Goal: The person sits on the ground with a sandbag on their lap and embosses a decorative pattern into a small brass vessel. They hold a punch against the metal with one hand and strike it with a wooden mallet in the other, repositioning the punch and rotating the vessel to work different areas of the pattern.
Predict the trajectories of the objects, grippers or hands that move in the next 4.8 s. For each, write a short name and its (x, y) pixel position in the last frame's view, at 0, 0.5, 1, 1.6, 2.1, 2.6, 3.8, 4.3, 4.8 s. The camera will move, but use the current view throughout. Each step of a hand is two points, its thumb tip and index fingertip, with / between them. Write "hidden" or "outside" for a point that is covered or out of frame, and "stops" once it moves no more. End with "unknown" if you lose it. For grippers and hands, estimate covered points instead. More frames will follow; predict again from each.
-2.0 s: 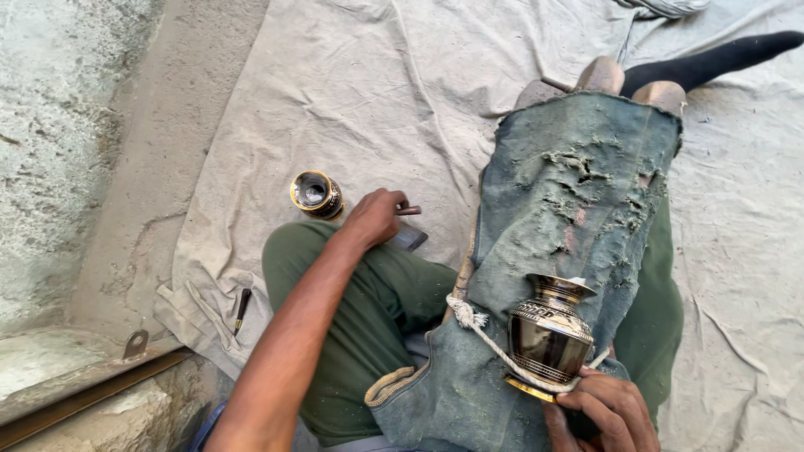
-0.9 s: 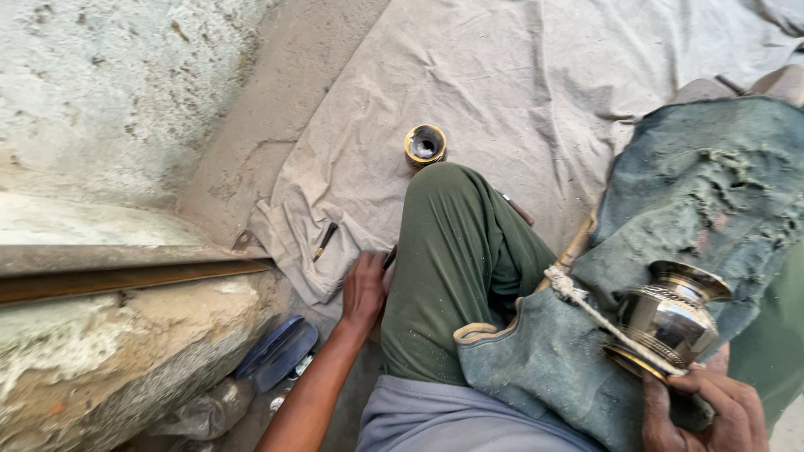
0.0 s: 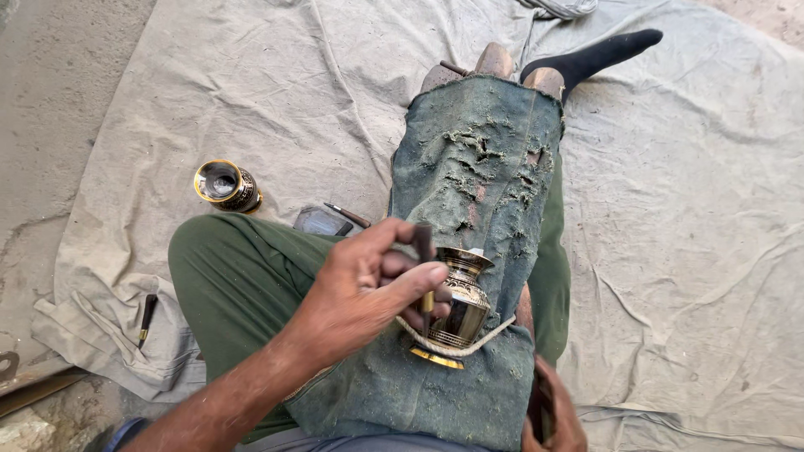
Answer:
dark metal punch: (426, 276) (497, 274) (521, 292) (494, 280) (533, 300) (475, 278) (543, 348) (538, 373) (543, 319)
wooden mallet stick: (540, 408) (700, 367) (753, 409) (684, 299) (726, 352) (737, 379) outside outside outside
left hand: (433, 275)/(434, 255) (492, 314)/(501, 267) (510, 326)/(552, 283) (498, 310)/(513, 261) (523, 311)/(547, 295) (493, 305)/(501, 257) (538, 336)/(553, 345) (537, 357)/(552, 369) (515, 342)/(567, 313)
right hand: (522, 400)/(543, 356) (612, 419)/(655, 364) (605, 431)/(636, 431) (693, 373)/(728, 337) (708, 405)/(742, 404) (658, 413)/(684, 377) (631, 430)/(658, 429) (662, 447)/outside (668, 445)/(702, 437)

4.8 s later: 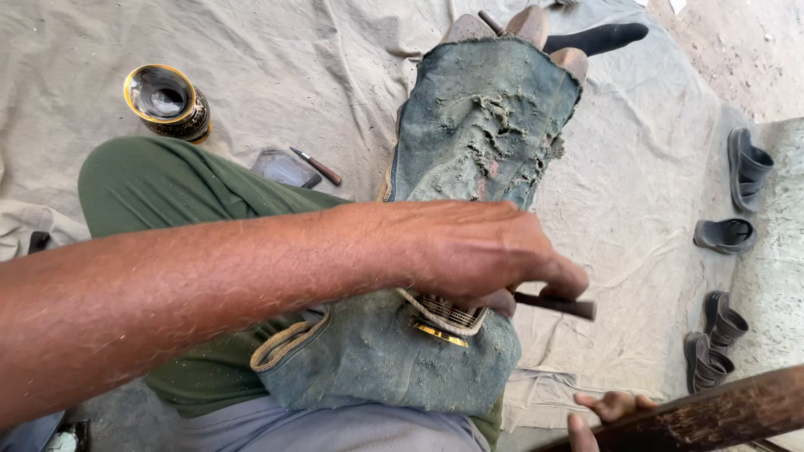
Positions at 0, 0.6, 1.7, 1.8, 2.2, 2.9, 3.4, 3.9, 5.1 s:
dark metal punch: (543, 303) (536, 334) (467, 251) (463, 241) (470, 255) (533, 252) (545, 299) (547, 333) (493, 248)
wooden mallet stick: (691, 421) (608, 409) (623, 187) (603, 218) (592, 192) (720, 273) (635, 361) (607, 413) (585, 225)
left hand: (504, 320)/(561, 297) (520, 329)/(566, 342) (476, 283)/(476, 230) (475, 277)/(466, 228) (475, 288)/(468, 239) (517, 286)/(547, 241) (509, 311)/(578, 291) (557, 333)/(554, 339) (492, 276)/(495, 222)
right hand: (579, 404)/(605, 397) (537, 408)/(556, 417) (632, 272)/(643, 198) (629, 262)/(640, 184) (608, 268)/(615, 193) (640, 317)/(675, 279) (539, 389)/(559, 395) (524, 394)/(540, 414) (614, 275)/(638, 227)

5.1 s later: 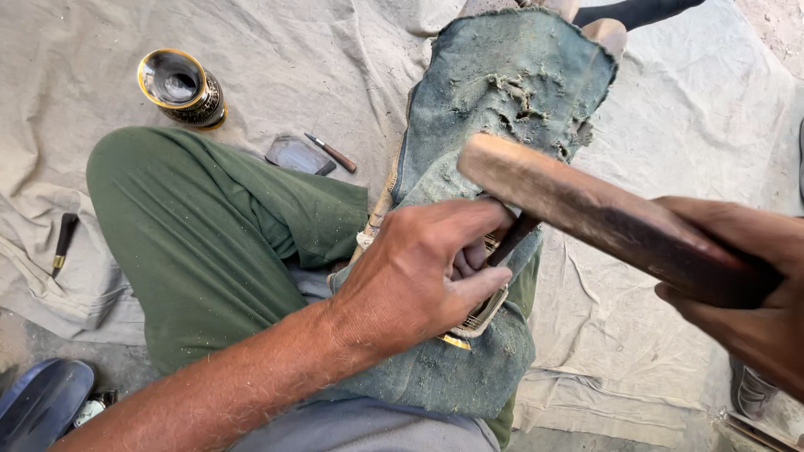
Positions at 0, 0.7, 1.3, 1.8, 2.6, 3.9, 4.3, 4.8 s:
dark metal punch: (506, 245) (487, 249) (517, 245) (574, 275) (564, 352) (532, 258) (539, 265) (570, 317)
wooden mallet stick: (618, 221) (627, 224) (749, 156) (732, 340) (653, 435) (637, 245) (653, 276) (624, 351)
left hand: (505, 275)/(510, 216) (503, 268)/(492, 228) (522, 276)/(523, 226) (547, 262)/(561, 262) (568, 332)/(558, 345) (518, 291)/(527, 245) (522, 298)/(530, 259) (548, 295)/(561, 305)
right hand: (649, 277)/(681, 225) (663, 247)/(670, 176) (670, 295)/(697, 228) (625, 369)/(660, 336) (558, 388)/(575, 390) (667, 310)/(686, 278) (688, 312)/(695, 290) (580, 386)/(602, 374)

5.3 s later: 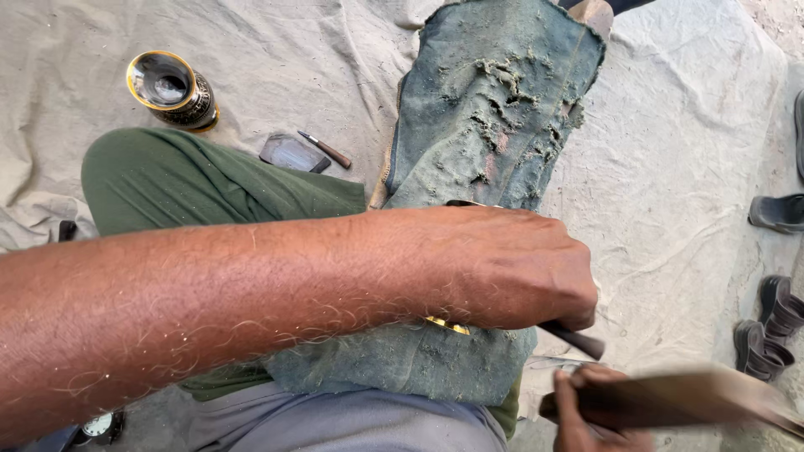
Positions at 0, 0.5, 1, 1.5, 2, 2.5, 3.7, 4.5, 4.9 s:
dark metal punch: (565, 335) (556, 346) (469, 214) (461, 218) (491, 212) (554, 250) (537, 245) (498, 222) (460, 222)
wooden mallet stick: (653, 402) (664, 422) (722, 281) (595, 136) (655, 190) (730, 330) (752, 395) (657, 191) (630, 167)
left hand: (566, 317)/(552, 326) (566, 328)/(557, 335) (481, 239)/(459, 215) (482, 240)/(459, 212) (499, 245)/(496, 196) (521, 283)/(577, 239) (522, 274)/(559, 246) (497, 257)/(504, 201) (474, 243)/(456, 198)
right hand: (561, 376)/(584, 376) (582, 374)/(614, 386) (626, 318)/(654, 295) (676, 180)/(664, 139) (692, 266)/(723, 229) (623, 377)/(669, 352) (686, 347)/(735, 330) (702, 247)/(691, 178) (682, 223)/(674, 153)

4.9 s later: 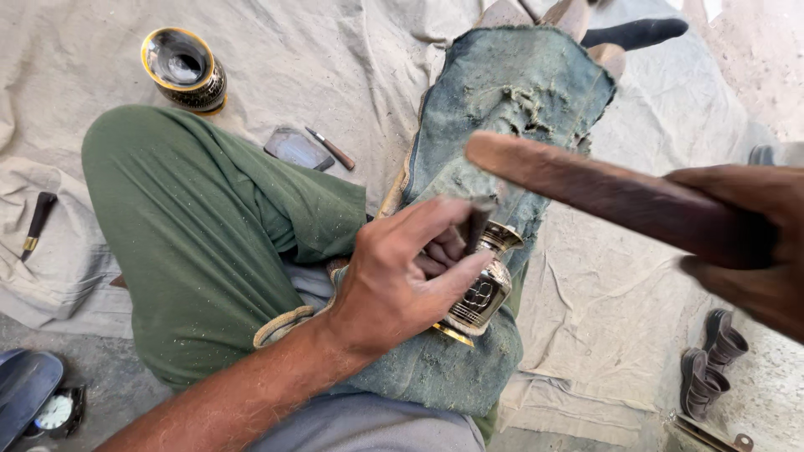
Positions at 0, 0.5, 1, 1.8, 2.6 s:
dark metal punch: (474, 239) (432, 242) (452, 229) (524, 236) (520, 242)
wooden mallet stick: (622, 201) (576, 309) (653, 363) (617, 271) (687, 171)
left hand: (485, 260)/(473, 215) (430, 272)/(444, 225) (467, 263)/(466, 221) (508, 273)/(547, 217) (509, 279)/(525, 227)
right hand: (664, 257)/(662, 193) (517, 334)/(530, 295) (533, 358)/(567, 320) (589, 328)/(622, 293) (625, 293)/(654, 227)

